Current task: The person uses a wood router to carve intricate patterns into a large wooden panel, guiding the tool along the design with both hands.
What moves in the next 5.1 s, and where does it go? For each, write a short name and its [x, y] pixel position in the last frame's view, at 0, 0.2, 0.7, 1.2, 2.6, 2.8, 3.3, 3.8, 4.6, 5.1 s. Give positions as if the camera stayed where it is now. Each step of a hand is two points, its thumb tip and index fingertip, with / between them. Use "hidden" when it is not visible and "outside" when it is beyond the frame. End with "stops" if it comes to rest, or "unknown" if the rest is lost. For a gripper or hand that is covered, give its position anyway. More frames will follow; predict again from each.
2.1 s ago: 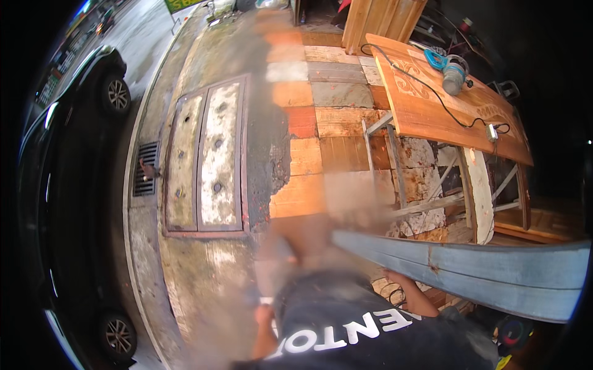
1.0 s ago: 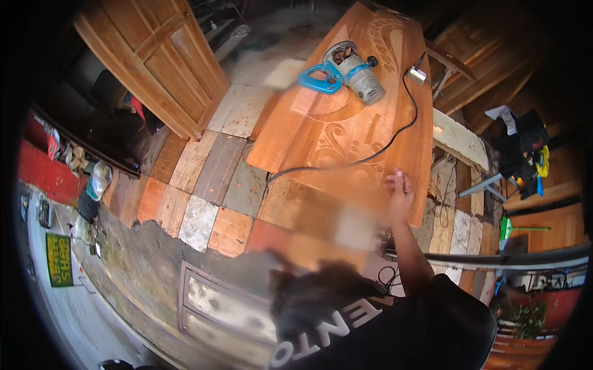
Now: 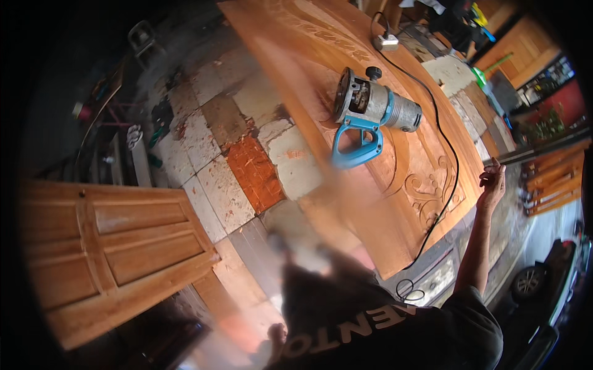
grey wood router with blue handle: [372, 106] [372, 106] [374, 106] [381, 105] [400, 186] [398, 196] [373, 172] [361, 157] [351, 145] [349, 146]
left hand: [289, 320]/[288, 322] [239, 284]/[236, 284] [238, 106]/[243, 109] [389, 78]/[386, 86] [413, 159]/[409, 161] [420, 175]/[414, 178] [420, 180]/[421, 188] [425, 183]/[419, 188] [416, 179]/[411, 185] [418, 182]/[416, 189]
right hand: [506, 169]/[496, 161] [465, 188]/[455, 180] [367, 166]/[387, 164] [361, 152]/[385, 163] [358, 223]/[370, 236] [361, 238]/[371, 251] [359, 239]/[374, 251] [338, 243]/[354, 251] [325, 235]/[342, 246] [320, 223]/[349, 230]

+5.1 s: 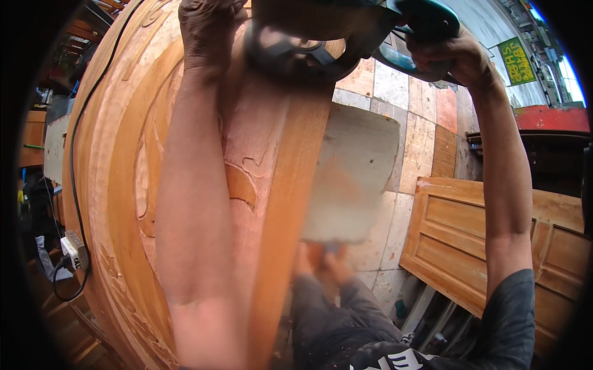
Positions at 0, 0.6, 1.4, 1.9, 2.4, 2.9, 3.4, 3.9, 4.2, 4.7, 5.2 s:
grey wood router with blue handle: [317, 22] [313, 14] outside outside outside outside outside [315, 0] [311, 5] [308, 12] [315, 16]
right hand: [427, 53]/[391, 12] [425, 34]/[396, 9] [400, 10]/outside [398, 13]/outside [403, 11]/outside [407, 20]/outside [412, 28]/[390, 11] [416, 39]/[402, 25] [415, 46]/[403, 32] [415, 61]/[401, 43] [417, 72]/[405, 54]

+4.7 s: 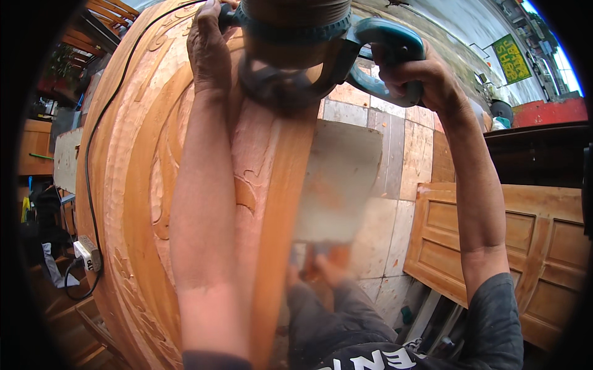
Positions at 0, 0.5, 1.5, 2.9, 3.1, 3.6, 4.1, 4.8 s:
grey wood router with blue handle: [295, 42] [301, 44] [294, 60] [284, 101] [285, 98] [284, 106] [280, 113] [276, 127]
left hand: [207, 12]/[215, 2] [211, 12]/[227, 8] [203, 24]/[230, 15] unknown
right hand: [388, 77]/[377, 62] [389, 87]/[380, 71] [392, 114]/[382, 91] [382, 140]/[367, 101] [383, 143]/[367, 98] [384, 155]/[364, 101] [383, 165]/[365, 116] [381, 182]/[361, 122]

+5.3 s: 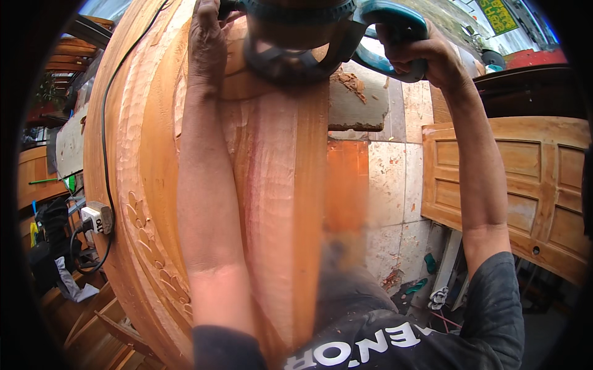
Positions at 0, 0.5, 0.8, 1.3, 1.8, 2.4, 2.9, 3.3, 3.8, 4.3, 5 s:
grey wood router with blue handle: [300, 26] [301, 30] [299, 32] [296, 37] [299, 41] [289, 51] [284, 51] [284, 56] [281, 52] [272, 49] [271, 41]
right hand: [398, 58]/[371, 26] [400, 63]/[371, 25] [401, 68]/[378, 39] [399, 72]/[378, 44] [403, 75]/[381, 44] [395, 73]/[360, 32] [384, 73]/[350, 29] [389, 72]/[354, 30] [388, 69]/[363, 43] [382, 65]/[358, 43] [373, 61]/[357, 43]

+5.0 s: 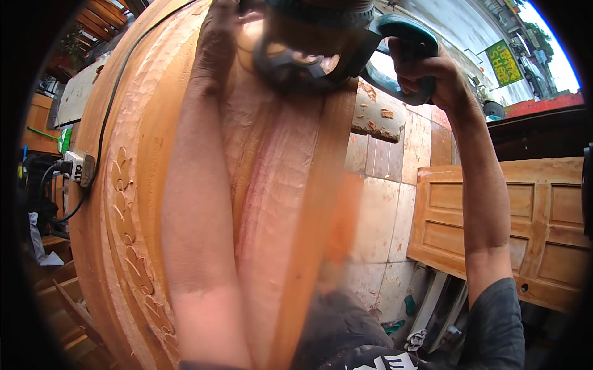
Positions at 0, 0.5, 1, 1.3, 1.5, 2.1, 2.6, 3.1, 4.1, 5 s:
grey wood router with blue handle: [317, 31] [314, 29] [314, 24] [316, 20] [313, 22] [310, 22] [307, 25] [310, 23] [317, 17] [317, 20]
right hand: [404, 69]/[391, 54] [400, 67]/[386, 51] [401, 66]/[388, 51] [399, 65]/[389, 51] [398, 66]/[386, 51] [399, 68]/[385, 50] [396, 69]/[383, 52] [395, 69]/[388, 53] [397, 67]/[390, 53] [395, 59]/[383, 47]

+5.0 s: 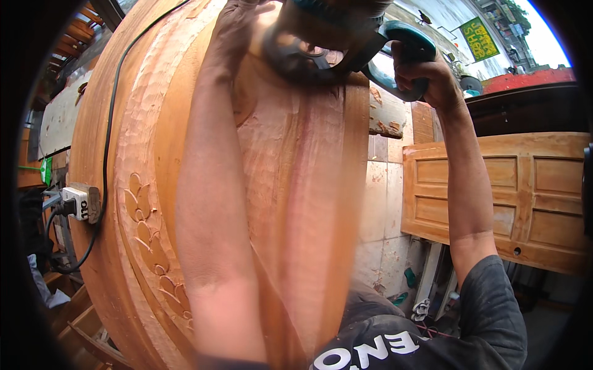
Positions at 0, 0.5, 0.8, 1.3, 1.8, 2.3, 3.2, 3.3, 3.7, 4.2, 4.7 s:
grey wood router with blue handle: [332, 28] [330, 30] [334, 23] [332, 24] [345, 17] [338, 23] [329, 24] [328, 25] [325, 27] [321, 24] [320, 22]
right hand: [403, 68]/[390, 54] [405, 66]/[394, 53] [409, 68]/[397, 54] [408, 67]/[397, 52] [422, 66]/[408, 50] [411, 70]/[400, 57] [402, 68]/[393, 53] [402, 68]/[392, 53] [398, 66]/[388, 50] [395, 60]/[386, 47] [395, 58]/[385, 45]

